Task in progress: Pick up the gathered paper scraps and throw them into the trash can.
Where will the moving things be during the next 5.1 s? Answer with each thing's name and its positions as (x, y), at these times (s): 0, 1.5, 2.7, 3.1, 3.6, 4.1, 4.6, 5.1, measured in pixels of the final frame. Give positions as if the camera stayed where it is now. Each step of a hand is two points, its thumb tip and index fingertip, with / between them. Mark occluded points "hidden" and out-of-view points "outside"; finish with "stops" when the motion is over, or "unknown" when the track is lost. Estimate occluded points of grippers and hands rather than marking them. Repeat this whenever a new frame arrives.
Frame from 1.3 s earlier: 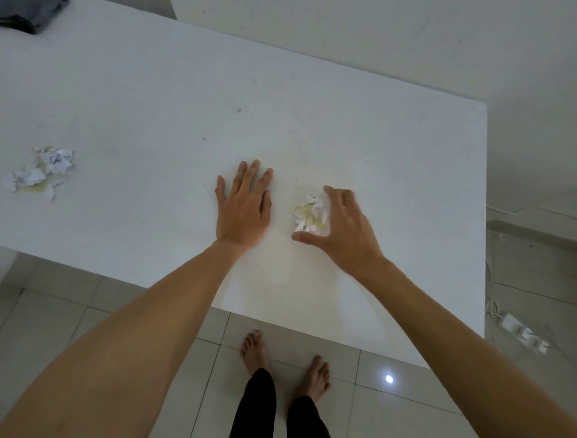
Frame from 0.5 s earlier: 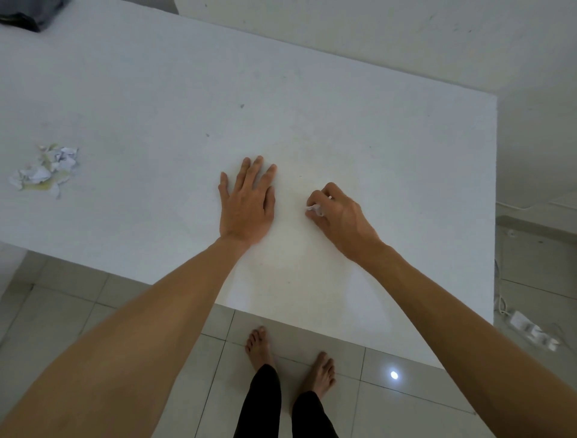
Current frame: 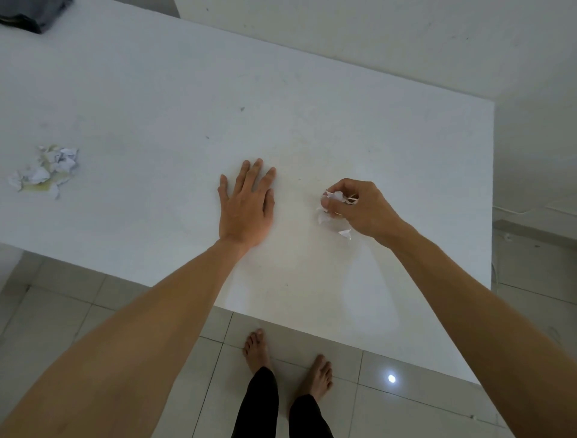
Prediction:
small bunch of white and yellow paper scraps: (337, 201) (352, 221) (387, 229) (372, 249) (360, 214) (356, 224) (351, 221) (341, 222)
left hand: (267, 191)/(269, 170) (267, 191)/(269, 171) (268, 191)/(268, 171) (301, 211)/(296, 190) stops
right hand: (324, 200)/(328, 201) (345, 221)/(337, 222) (376, 227)/(373, 228) (353, 261)/(366, 241) (351, 217)/(354, 209) (351, 239)/(341, 205) (345, 248)/(367, 204) (338, 242)/(327, 194)

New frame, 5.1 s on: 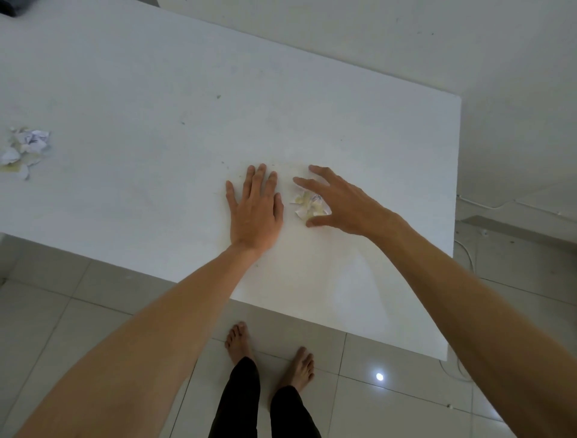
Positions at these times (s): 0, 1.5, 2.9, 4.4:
small bunch of white and yellow paper scraps: (311, 206) (307, 219) (317, 235) (337, 203)
right hand: (308, 225)/(298, 178) (299, 222)/(303, 203) (334, 241)/(321, 234) (341, 211)/(337, 209)

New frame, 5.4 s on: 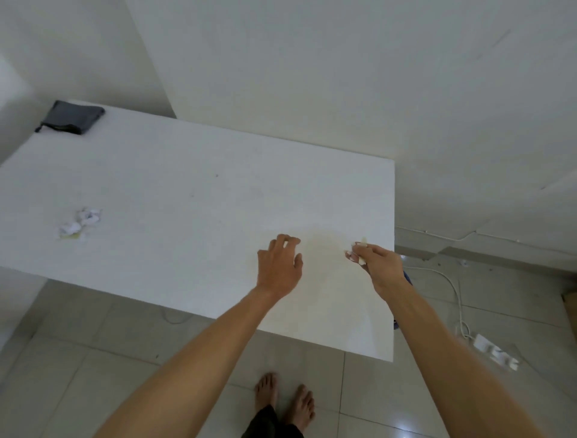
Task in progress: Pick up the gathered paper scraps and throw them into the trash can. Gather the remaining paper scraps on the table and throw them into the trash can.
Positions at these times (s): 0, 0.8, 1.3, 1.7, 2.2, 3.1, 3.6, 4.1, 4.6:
small bunch of white and yellow paper scraps: (357, 254) (415, 259) (391, 286) (376, 294) (359, 303) (359, 303) (359, 303) (359, 303) hidden
left hand: (297, 254)/(297, 241) (397, 248)/(394, 235) (395, 244)/(382, 231) (391, 242)/(379, 225) (392, 241)/(379, 225) (390, 242)/(378, 226) (390, 251)/(381, 235) (337, 287)/(326, 267) (141, 291)/(127, 266)
right hand: (352, 248)/(352, 251) (451, 253)/(452, 255) (421, 277)/(422, 279) (400, 275)/(398, 275) (404, 273)/(400, 278) (403, 267)/(402, 268) (411, 251)/(407, 247) (386, 256)/(377, 245) (210, 252)/(204, 240)

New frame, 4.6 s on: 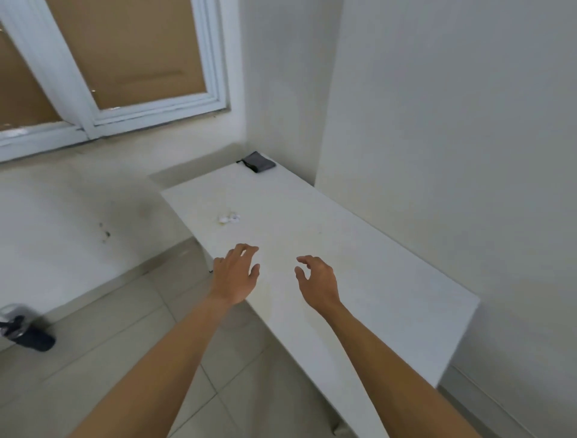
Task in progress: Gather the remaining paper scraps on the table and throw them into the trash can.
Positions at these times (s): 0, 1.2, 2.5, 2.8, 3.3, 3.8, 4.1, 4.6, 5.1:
left hand: (255, 263)/(255, 247) (194, 197)/(200, 193) (224, 207)/(232, 201) (224, 207)/(232, 201) (219, 206)/(228, 198) stops
right hand: (298, 268)/(298, 260) (222, 211)/(244, 209) (222, 229)/(243, 223) (227, 218)/(237, 217) (222, 209)/(232, 204) (228, 206)/(238, 203) (229, 216)/(232, 213) (233, 222)/(236, 215) (240, 210)/(241, 208)

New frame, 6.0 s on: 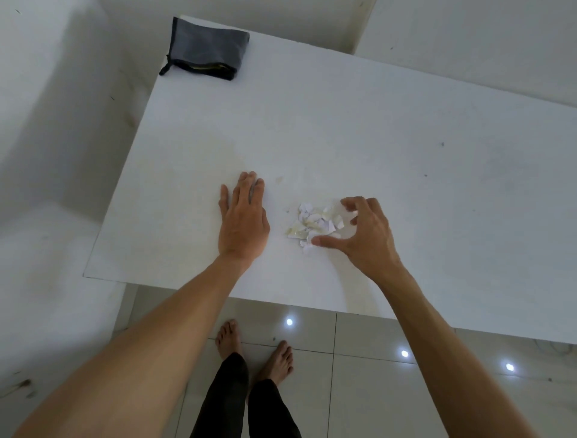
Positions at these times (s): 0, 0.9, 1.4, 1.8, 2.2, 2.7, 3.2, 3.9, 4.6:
larger bunch of white and yellow paper scraps: (316, 225) (302, 225) (328, 211) (334, 207) (335, 213) (333, 209) (323, 216) (327, 216) (322, 221)
right hand: (313, 240)/(344, 202) (288, 234)/(299, 214) (318, 204)/(324, 208) (335, 192)/(324, 195) (342, 179)/(328, 200) (321, 195)/(319, 195) (323, 182)/(317, 199) (307, 213)/(315, 207) (313, 217)/(326, 216)

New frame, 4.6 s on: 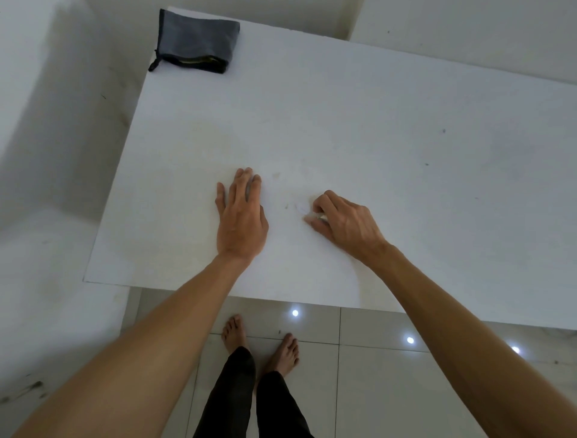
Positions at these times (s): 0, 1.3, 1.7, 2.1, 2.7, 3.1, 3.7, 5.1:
larger bunch of white and yellow paper scraps: (321, 216) (347, 203) (344, 205) (355, 218) (428, 221) outside outside outside
left hand: (251, 203)/(253, 178) (250, 205)/(252, 178) (251, 204)/(253, 178) (251, 204)/(253, 178) (325, 189)/(329, 169) (570, 200)/(572, 171) outside outside
right hand: (312, 212)/(325, 210) (346, 168)/(338, 182) (333, 183)/(322, 182) (359, 170)/(367, 198) (429, 178)/(431, 201) outside outside outside

